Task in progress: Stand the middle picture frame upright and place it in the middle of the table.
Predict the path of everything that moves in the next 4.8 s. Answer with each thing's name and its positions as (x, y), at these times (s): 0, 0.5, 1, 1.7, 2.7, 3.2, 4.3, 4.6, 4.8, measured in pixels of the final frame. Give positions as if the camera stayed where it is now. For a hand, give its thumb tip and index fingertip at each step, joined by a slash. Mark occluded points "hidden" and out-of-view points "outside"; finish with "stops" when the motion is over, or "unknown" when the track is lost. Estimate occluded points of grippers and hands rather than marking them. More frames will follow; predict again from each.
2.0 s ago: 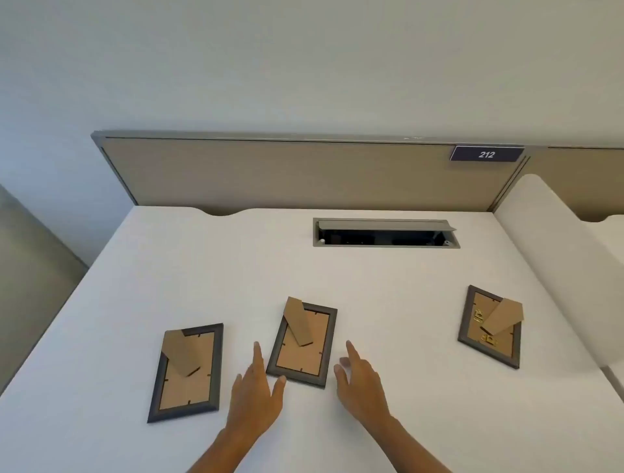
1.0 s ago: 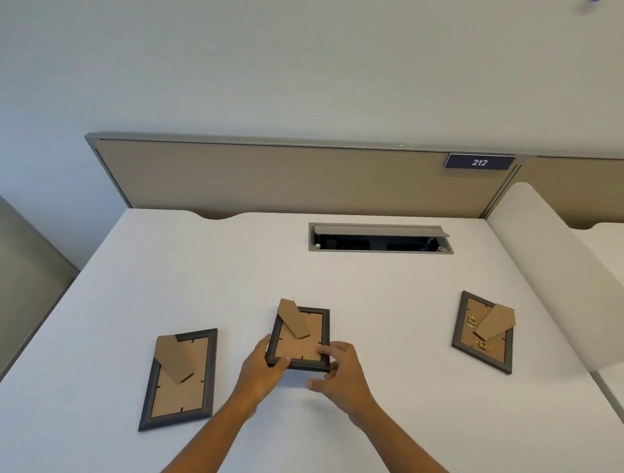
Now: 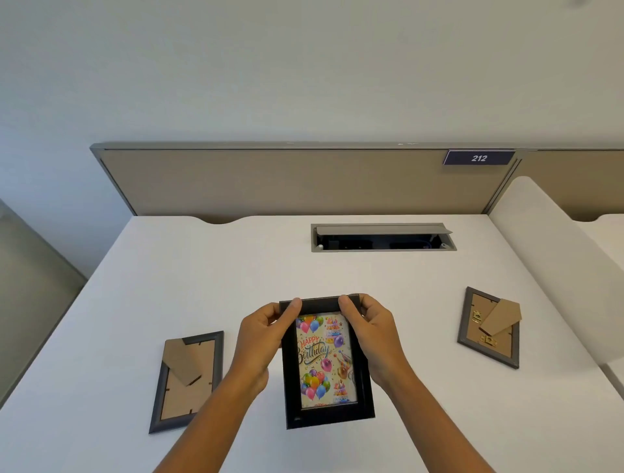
black picture frame with birthday print: (326, 361) (328, 362) (333, 347) (330, 337) (341, 340) (366, 325) (384, 329) stops
left hand: (297, 302)/(297, 313) (292, 296)/(299, 312) (303, 320)/(307, 309) (289, 351)/(297, 335) (298, 344)/(307, 330) (330, 314)/(330, 294) (365, 304)/(358, 285) stops
right hand: (342, 300)/(339, 306) (345, 297)/(340, 308) (352, 304)/(347, 307) (344, 371)/(344, 338) (374, 332)/(348, 309) (409, 313)/(373, 307) (425, 317)/(399, 309) stops

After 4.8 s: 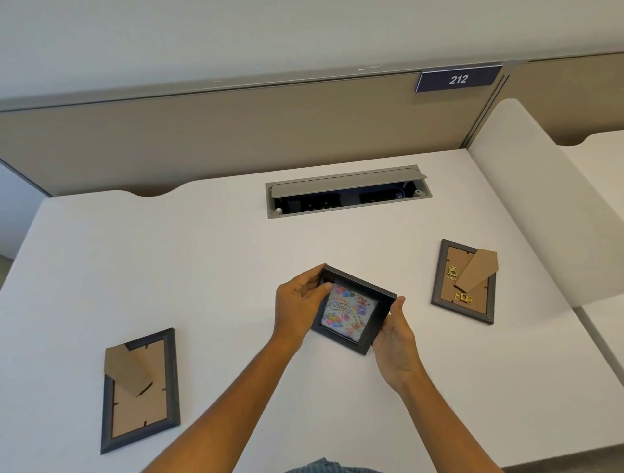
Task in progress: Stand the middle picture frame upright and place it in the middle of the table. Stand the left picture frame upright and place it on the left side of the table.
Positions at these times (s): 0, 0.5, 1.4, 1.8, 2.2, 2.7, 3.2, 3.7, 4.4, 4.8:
brown picture frame with donut print: (139, 388) (139, 388) (139, 388) (139, 388) (144, 386) (144, 387) (139, 387) (154, 436) (212, 427) (210, 421)
left hand: (324, 285)/(319, 265) (317, 293)/(315, 279) (237, 359)/(223, 330) (140, 400)/(132, 386) (116, 422)/(100, 414) (136, 438)/(108, 419) (94, 437)/(85, 423) (68, 400)/(70, 394) (125, 393)/(127, 386) (142, 427)/(122, 411)
right hand: (395, 296)/(367, 288) (393, 301)/(370, 294) (325, 361)/(341, 326) (226, 379)/(229, 349) (170, 408)/(188, 370) (151, 422)/(168, 394) (164, 402)/(159, 386) (150, 373)/(166, 384) (207, 354)/(215, 368) (212, 399)/(210, 394)

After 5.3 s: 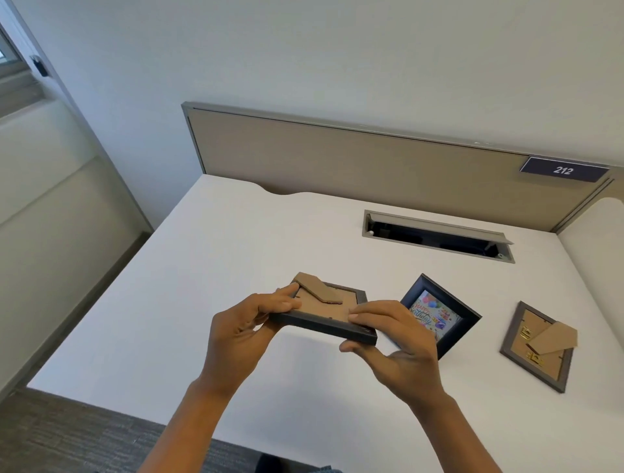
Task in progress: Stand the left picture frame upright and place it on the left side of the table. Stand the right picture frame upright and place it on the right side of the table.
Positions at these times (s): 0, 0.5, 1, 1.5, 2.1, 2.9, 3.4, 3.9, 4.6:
brown picture frame with donut print: (326, 310) (331, 315) (331, 309) (339, 310) (353, 320) stops
left hand: (283, 314)/(289, 301) (285, 307)/(286, 300) (288, 305)/(295, 292) (313, 294)/(316, 278) (339, 291)/(340, 280) (339, 294)/(340, 284) (336, 294)/(327, 274) (370, 341)/(365, 313) (517, 392)/(510, 365)
right hand: (345, 338)/(354, 311) (340, 342)/(349, 296) (341, 329)/(353, 288) (362, 310)/(349, 305) (398, 298)/(369, 305) (395, 303)/(368, 313) (395, 323)/(373, 329) (428, 389)/(426, 382) (549, 400)/(561, 393)

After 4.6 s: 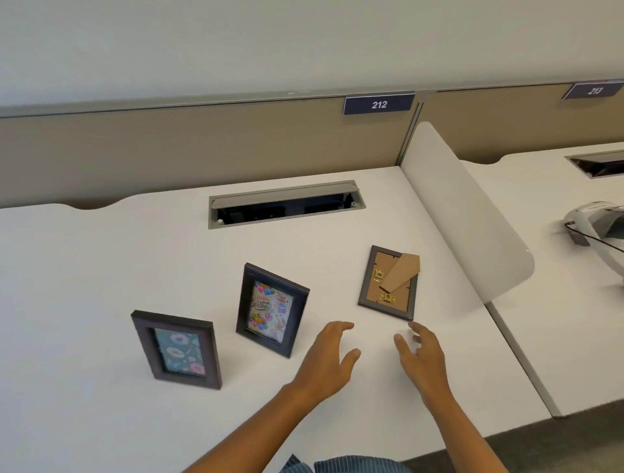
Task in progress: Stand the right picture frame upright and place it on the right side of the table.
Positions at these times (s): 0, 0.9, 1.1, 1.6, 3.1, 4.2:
black picture frame with flower print: (389, 282) (390, 285) (393, 287) (398, 325) (350, 382) (387, 317)
left hand: (359, 350)/(353, 322) (382, 311)/(367, 285) (376, 308)/(368, 284) (379, 291)/(372, 290) (330, 320)/(337, 317) (362, 286)/(371, 283)
right hand: (397, 336)/(408, 324) (396, 322)/(405, 304) (405, 325)/(413, 305) (423, 310)/(431, 301) (395, 350)/(373, 356) (421, 291)/(396, 296)

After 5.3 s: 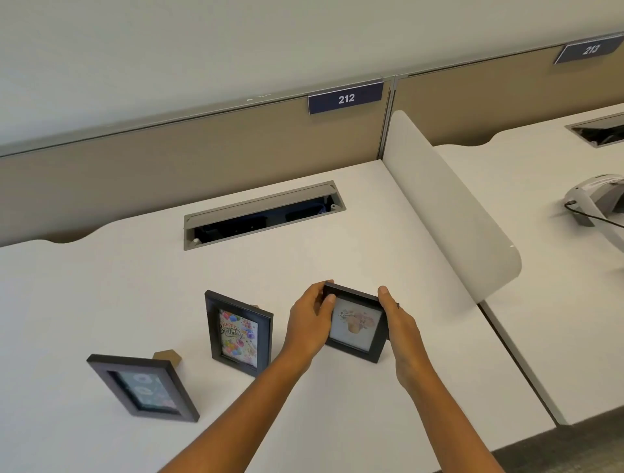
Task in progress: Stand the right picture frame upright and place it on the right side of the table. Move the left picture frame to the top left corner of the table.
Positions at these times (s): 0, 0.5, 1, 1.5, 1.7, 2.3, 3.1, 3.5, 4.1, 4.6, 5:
brown picture frame with donut print: (146, 388) (146, 388) (146, 388) (146, 388) (146, 388) (141, 390) (100, 382) (30, 386) outside outside outside
left hand: (329, 295)/(334, 281) (346, 315)/(316, 276) (323, 333)/(293, 283) (192, 345)/(161, 298) (134, 346)/(109, 305) (90, 365)/(101, 350) (63, 397)/(61, 382) outside outside outside outside
right hand: (381, 287)/(365, 304) (383, 296)/(403, 286) (347, 316)/(383, 279) (247, 334)/(273, 286) (201, 344)/(220, 298) (148, 354)/(153, 357) (80, 363)/(99, 368) (7, 376)/(20, 376) outside outside outside

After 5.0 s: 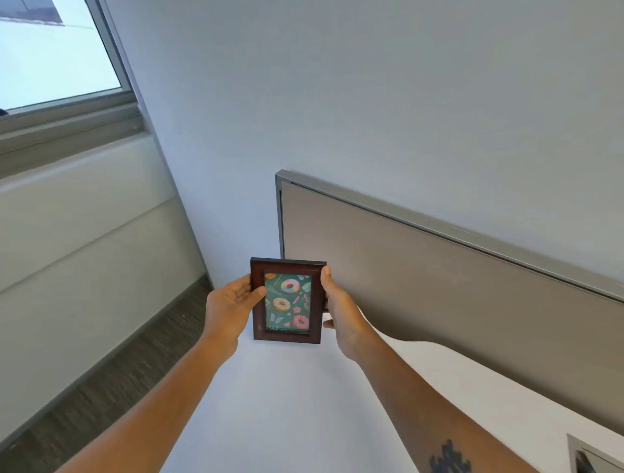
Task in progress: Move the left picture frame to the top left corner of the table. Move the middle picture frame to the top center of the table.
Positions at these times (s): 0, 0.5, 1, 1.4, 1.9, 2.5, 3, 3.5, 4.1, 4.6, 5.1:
left hand: (261, 290)/(258, 275) (256, 290)/(253, 276) (258, 284)/(251, 272) (279, 373)/(252, 328) outside unknown
right hand: (323, 267)/(303, 283) (319, 266)/(297, 282) (318, 295)/(306, 304) (344, 389)/(364, 347) outside unknown

